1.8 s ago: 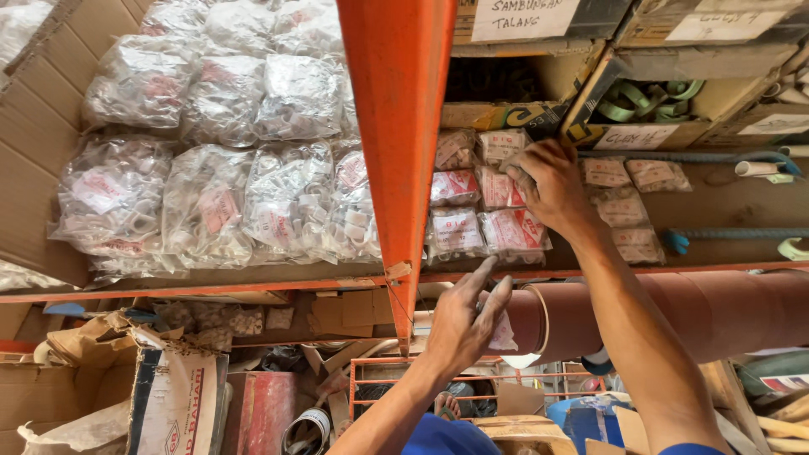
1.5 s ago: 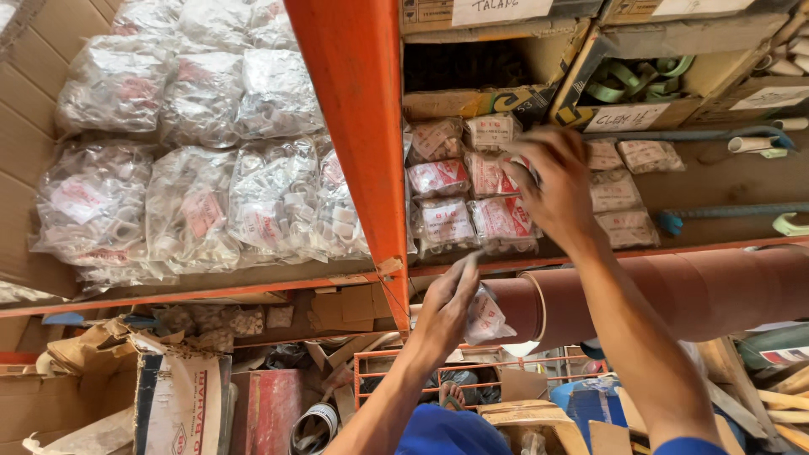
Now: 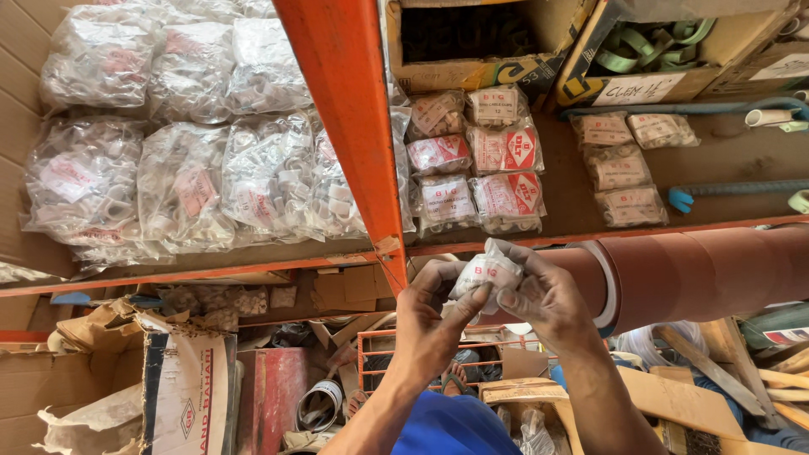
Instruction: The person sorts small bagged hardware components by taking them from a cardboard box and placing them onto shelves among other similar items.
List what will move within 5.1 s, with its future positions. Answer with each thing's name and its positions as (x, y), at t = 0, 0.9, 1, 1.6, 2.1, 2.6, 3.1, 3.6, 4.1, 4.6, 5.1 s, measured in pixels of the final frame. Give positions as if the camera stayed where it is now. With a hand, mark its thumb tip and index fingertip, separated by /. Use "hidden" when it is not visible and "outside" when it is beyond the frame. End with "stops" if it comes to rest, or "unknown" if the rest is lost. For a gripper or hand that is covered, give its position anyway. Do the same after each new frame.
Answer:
small BIG bag of cable clips: (485, 277) (483, 276) (485, 277) (496, 279) (503, 288) (488, 285) (487, 282) (484, 290) (497, 288) (497, 289) (605, 231)
left hand: (488, 295)/(481, 286) (485, 296)/(477, 287) (491, 296)/(482, 285) (502, 304)/(490, 282) (508, 316)/(493, 283) (492, 302)/(469, 306) (498, 298)/(472, 310) (488, 288)/(460, 318) (507, 301)/(487, 297) (501, 299)/(489, 302) (521, 283)/(500, 236)
right hand: (505, 305)/(496, 252) (502, 300)/(500, 269) (501, 297)/(504, 282) (511, 299)/(518, 272) (500, 317)/(502, 279) (492, 311)/(486, 275) (496, 310)/(499, 268) (503, 309)/(502, 308) (520, 305)/(501, 288) (513, 308)/(501, 286) (623, 241)/(631, 205)

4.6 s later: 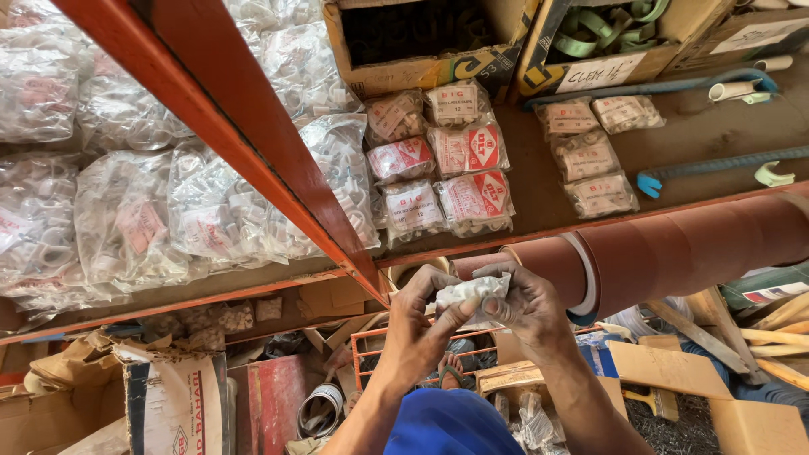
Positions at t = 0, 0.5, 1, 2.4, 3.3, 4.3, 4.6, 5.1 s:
small BIG bag of cable clips: (471, 293) (586, 219) (652, 133) hidden hidden hidden hidden hidden
small BIG bag of cable clips: hidden hidden hidden hidden hidden outside outside (104, 425)
white plastic sack: (96, 444) (96, 444) (96, 444) (96, 444) outside outside outside outside
left hand: (476, 306)/(464, 308) (493, 288)/(470, 239) (475, 266)/(472, 265) (283, 360)/(294, 363) outside outside outside (147, 446)/(110, 412)
right hand: (490, 311)/(478, 288) (594, 234)/(601, 194) (647, 147)/(659, 127) (370, 361)/(372, 356) outside/(133, 454) outside outside (159, 403)/(171, 369)

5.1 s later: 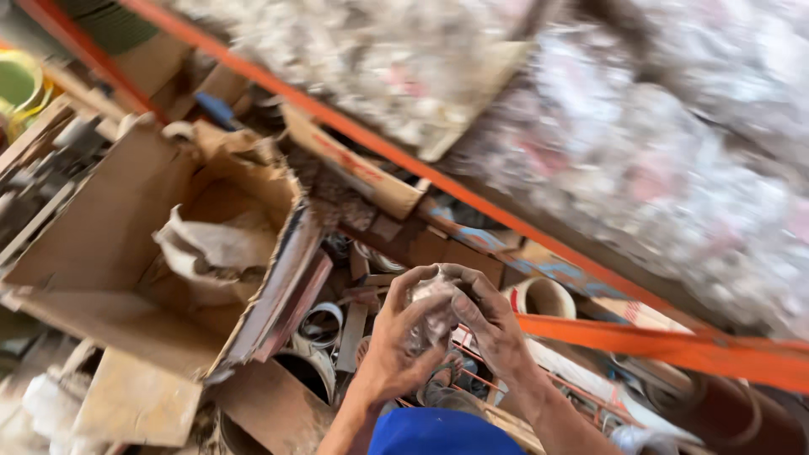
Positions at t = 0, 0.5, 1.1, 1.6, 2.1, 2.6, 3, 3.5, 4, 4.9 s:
small BIG bag of cable clips: (432, 303) (614, 373) outside outside outside outside outside outside stops
small BIG bag of cable clips: hidden (563, 388) outside outside (696, 433) (701, 427) (751, 448) (778, 439) (789, 454) outside
left hand: (440, 342)/(446, 297) (605, 416)/(593, 340) outside/(744, 454) outside/(774, 447) (752, 418)/(721, 398) (744, 397)/(720, 390) (739, 383)/(769, 391) outside outside/(776, 421) outside/(777, 453)
right hand: (452, 307)/(445, 275) (605, 401)/(603, 355) outside/(727, 445) outside/(765, 422) outside (807, 279)/outside outside outside outside/(755, 440) outside/(753, 435)

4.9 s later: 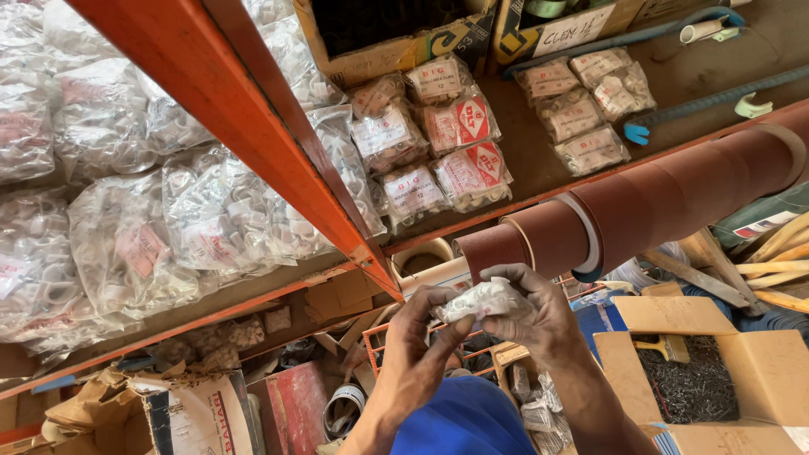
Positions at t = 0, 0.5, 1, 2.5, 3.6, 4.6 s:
small BIG bag of cable clips: (484, 302) (468, 225) (412, 179) hidden hidden hidden
white plastic sack: hidden hidden hidden outside (204, 437) outside
left hand: (471, 325)/(463, 310) (443, 299)/(426, 263) (416, 308)/(413, 298) outside outside outside
right hand: (486, 333)/(488, 287) (475, 248)/(493, 204) (411, 192)/(410, 175) outside (242, 408)/(240, 413) outside

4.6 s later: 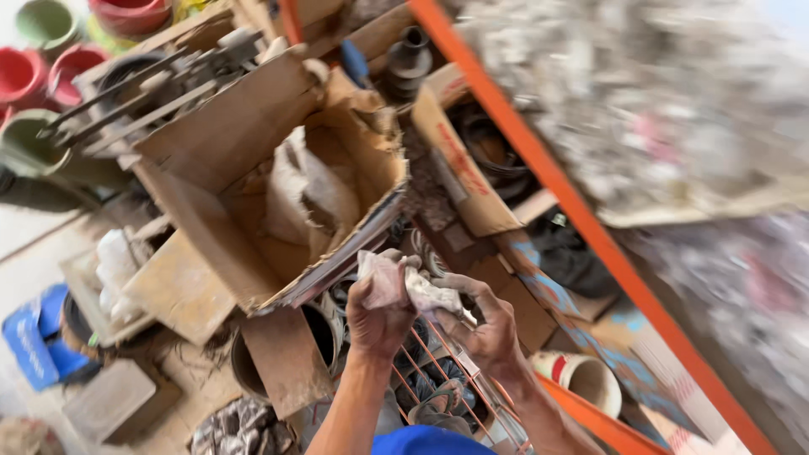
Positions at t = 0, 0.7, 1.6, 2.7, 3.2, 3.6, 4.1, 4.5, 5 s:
small BIG bag of cable clips: (432, 296) outside outside outside outside outside outside outside outside
small clear bag of white clips: (382, 279) outside outside outside outside outside outside outside outside
left hand: (369, 283)/(392, 257) outside outside outside outside outside outside outside outside
right hand: (431, 320)/(442, 283) outside/(645, 434) outside outside outside outside outside outside outside

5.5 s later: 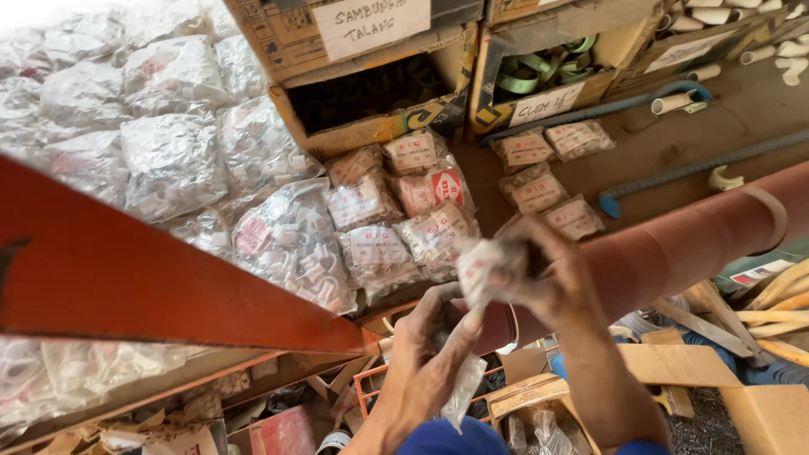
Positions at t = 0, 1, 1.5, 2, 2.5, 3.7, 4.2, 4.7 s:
small BIG bag of cable clips: (490, 270) (431, 320) (442, 330) (442, 328) (448, 324) hidden hidden hidden
small clear bag of white clips: (461, 385) (438, 407) (433, 423) (440, 421) (437, 414) (441, 397) (445, 389) (441, 388)
left hand: (477, 323)/(478, 312) (424, 339)/(433, 350) (427, 341)/(423, 377) (427, 343)/(422, 382) (434, 349)/(429, 332) (424, 325)/(401, 286) (437, 319)/(378, 282) (427, 318)/(376, 280)
right hand: (495, 278)/(511, 258) (444, 336)/(454, 328) (462, 327)/(464, 337) (462, 319)/(466, 328) (458, 353)/(464, 290) (371, 157)/(366, 135) (371, 179)/(374, 183) (357, 192)/(365, 191)

